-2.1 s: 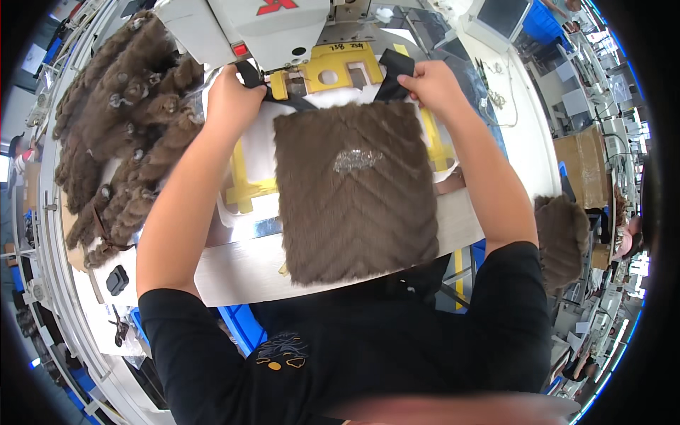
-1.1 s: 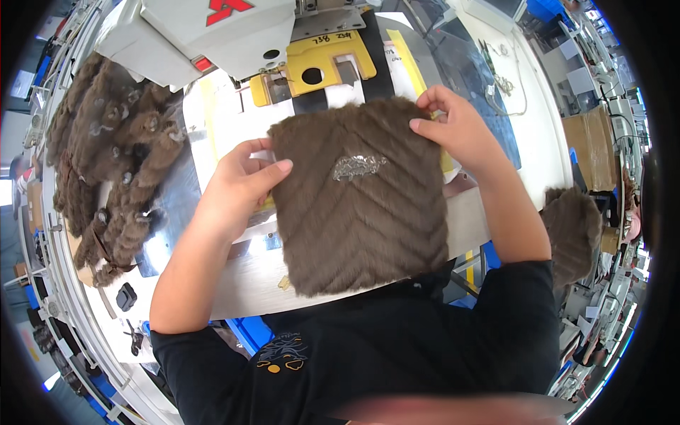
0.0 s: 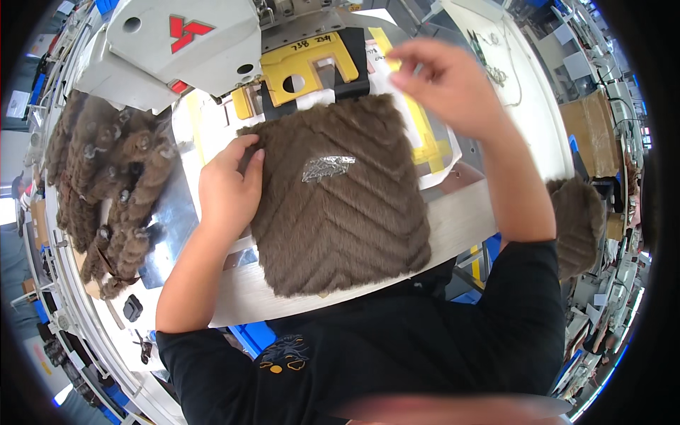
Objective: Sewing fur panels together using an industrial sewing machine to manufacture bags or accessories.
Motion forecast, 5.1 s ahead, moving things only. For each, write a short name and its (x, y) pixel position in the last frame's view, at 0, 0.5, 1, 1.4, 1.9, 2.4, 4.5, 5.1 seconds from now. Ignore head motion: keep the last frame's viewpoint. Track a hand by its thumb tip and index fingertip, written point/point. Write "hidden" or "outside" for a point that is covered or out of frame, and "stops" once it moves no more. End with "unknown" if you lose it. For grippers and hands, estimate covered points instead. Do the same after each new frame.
brown fur panel with silver logo: (338, 195) (337, 197) (340, 197) (340, 195) (339, 173) (337, 175) (321, 161) (320, 159)
left hand: (258, 155)/(252, 142) (258, 161)/(254, 151) (260, 161)/(253, 146) (261, 162)/(255, 148) (253, 152)/(246, 133) (254, 152)/(247, 134) (240, 139)/(240, 124) (238, 138)/(239, 121)

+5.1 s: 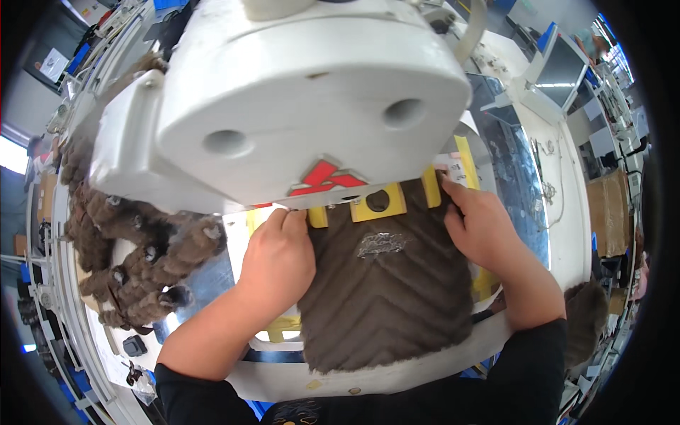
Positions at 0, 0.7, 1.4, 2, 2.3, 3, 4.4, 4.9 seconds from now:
brown fur panel with silver logo: (385, 278) (383, 263) (395, 350) stops
twisted brown fur handle: (175, 260) (157, 262) (380, 255) (439, 256) (423, 274) (452, 296) (454, 280) (462, 274)
left hand: (298, 232)/(301, 212) (189, 260)/(185, 250) (336, 264)/(334, 228) (337, 304)/(344, 269) (345, 322)/(332, 274) (381, 367)/(391, 340) (361, 323)/(388, 316) (367, 319)/(383, 315)
right hand: (453, 209)/(444, 183) (451, 199)/(443, 174) (503, 271)/(511, 239) (376, 301)/(369, 269) (417, 305)/(409, 266) (393, 347)/(385, 323) (413, 346)/(422, 342) (422, 340)/(428, 340)

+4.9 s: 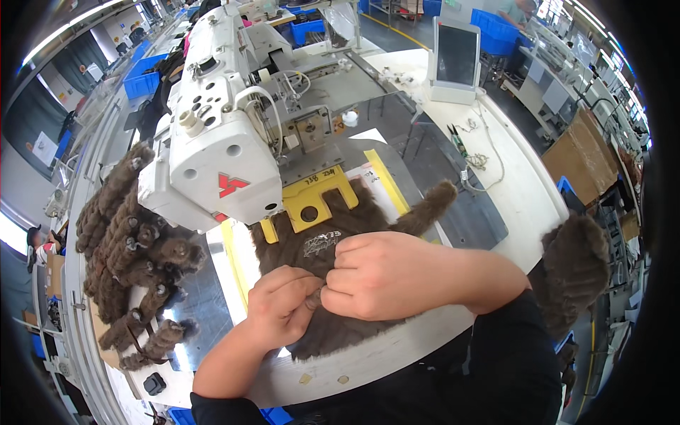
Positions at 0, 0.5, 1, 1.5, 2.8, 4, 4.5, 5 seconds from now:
twisted brown fur handle: (382, 244) (381, 243) (377, 246) (387, 246) (401, 251) (344, 298) (338, 304) (329, 301)
left hand: (314, 295)/(319, 285) (303, 287)/(307, 277) (313, 305)/(295, 275) (297, 300)/(283, 276) (325, 296)/(306, 283) (294, 276)/(304, 241) (284, 259)/(291, 229) (278, 248)/(284, 222)
right hand: (354, 297)/(355, 293) (343, 294)/(340, 283) (332, 281)/(334, 275) (331, 295)/(342, 277) (336, 299)/(333, 285) (290, 221)/(291, 215) (289, 216)/(292, 194) (297, 210)/(295, 196)

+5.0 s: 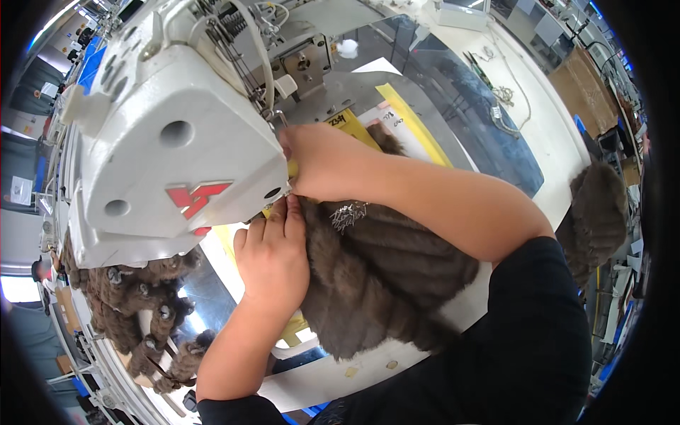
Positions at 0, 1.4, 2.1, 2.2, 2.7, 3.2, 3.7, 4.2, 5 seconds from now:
twisted brown fur handle: (363, 285) (363, 277) (356, 275) (355, 274) (359, 277) (359, 273) (375, 278) (376, 275) (375, 260)
left hand: (287, 232)/(288, 197) (297, 236)/(296, 210) (298, 239)/(295, 217) (299, 239)/(296, 217) (297, 243)/(296, 216) (302, 245)/(300, 208) (338, 278)/(327, 214) (322, 258)/(315, 208) (315, 247)/(297, 191)
right hand: (300, 176)/(294, 158) (323, 206)/(305, 201) (327, 210)/(321, 204) (324, 210)/(320, 202) (327, 206)/(324, 200) (325, 198)/(317, 195) (332, 183)/(313, 187) (331, 179)/(316, 180) (313, 154)/(299, 146)

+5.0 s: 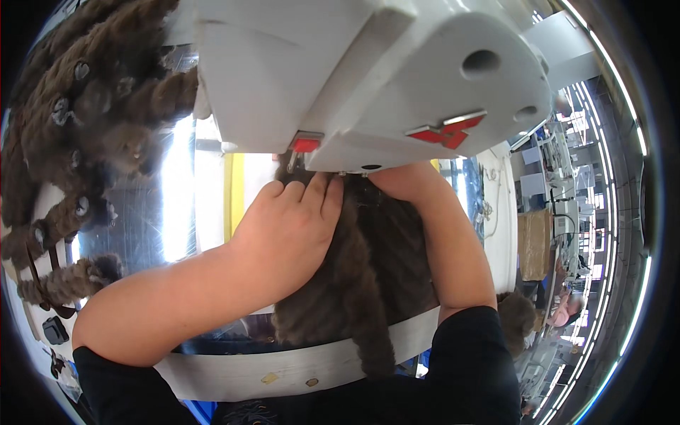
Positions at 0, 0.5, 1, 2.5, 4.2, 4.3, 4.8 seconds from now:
brown fur panel with silver logo: (380, 250) (380, 250) (380, 250) (380, 250) (304, 282) (304, 283) (295, 277)
twisted brown fur handle: (358, 276) (346, 284) (326, 286) (327, 292) (176, 334) (167, 333) (244, 325)
left hand: (304, 235)/(331, 175) (292, 252)/(322, 176) (276, 245)/(310, 168) (287, 263)/(319, 195) (159, 372)/(149, 374) (141, 373)/(127, 371) (208, 358)/(181, 333)
right hand: (354, 154)/(347, 138) (353, 155)/(343, 138) (355, 207)/(329, 184) (357, 240)/(354, 235) (337, 265)/(309, 237) (337, 265)/(309, 236) (302, 311)/(279, 287)

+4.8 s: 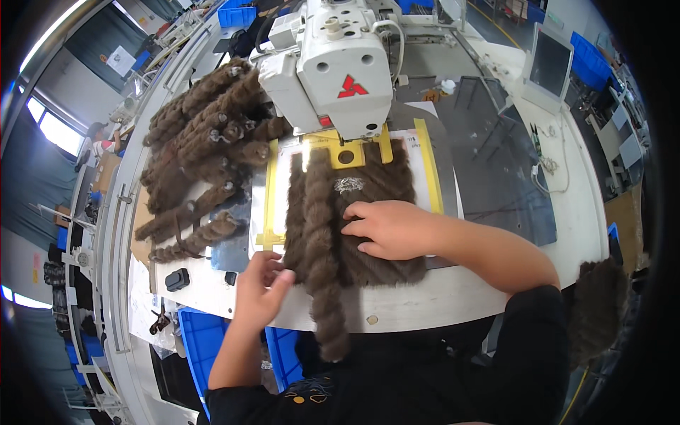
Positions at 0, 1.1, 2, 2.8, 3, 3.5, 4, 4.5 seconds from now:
twisted brown fur handle: (322, 255) (305, 253) (332, 244) (323, 243) (323, 231) (334, 191) (330, 200) (329, 206)
left hand: (289, 270)/(278, 257) (302, 282)/(304, 261) (354, 295)/(348, 245) (340, 284)/(318, 237) (352, 291)/(338, 241) (380, 244)/(379, 240) (389, 262)/(387, 234) (365, 249)/(367, 231)
right hand: (365, 247)/(351, 231) (368, 244)/(355, 230) (349, 311)/(373, 312) (377, 319)/(400, 317) (413, 301)/(425, 298) (398, 249)/(399, 215) (402, 250)/(394, 235) (397, 250)/(412, 221)

